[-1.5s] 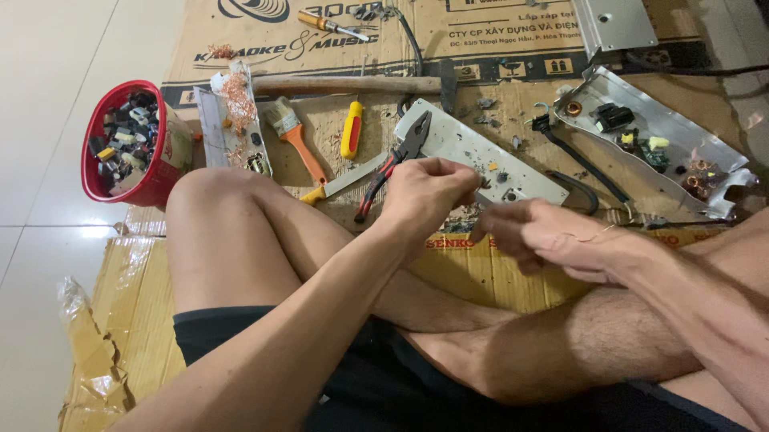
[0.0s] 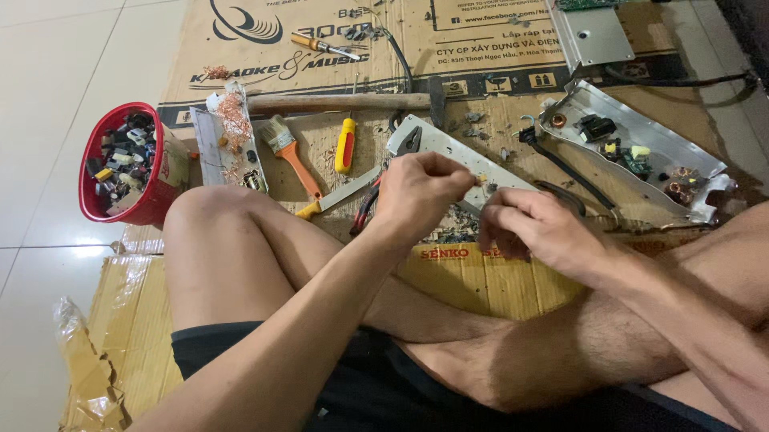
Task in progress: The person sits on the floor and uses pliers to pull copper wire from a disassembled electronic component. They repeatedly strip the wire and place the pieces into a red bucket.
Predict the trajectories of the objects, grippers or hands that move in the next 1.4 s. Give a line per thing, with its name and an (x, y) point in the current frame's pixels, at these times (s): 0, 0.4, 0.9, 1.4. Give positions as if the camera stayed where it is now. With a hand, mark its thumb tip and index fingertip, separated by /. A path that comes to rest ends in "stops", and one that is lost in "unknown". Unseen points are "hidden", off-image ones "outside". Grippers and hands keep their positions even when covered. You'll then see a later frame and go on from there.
small copper-wound component: (477, 180) (486, 186) (470, 182) (462, 195)
thin copper wire strand: (484, 204) (483, 208) (493, 204) (532, 166)
left hand: (470, 176)/(465, 173) (480, 181)/(478, 185) (465, 183)/(468, 186) (459, 194)/(461, 196)
right hand: (481, 217)/(476, 235) (498, 206)/(488, 224) (486, 210)/(491, 237) (541, 152)/(544, 177)

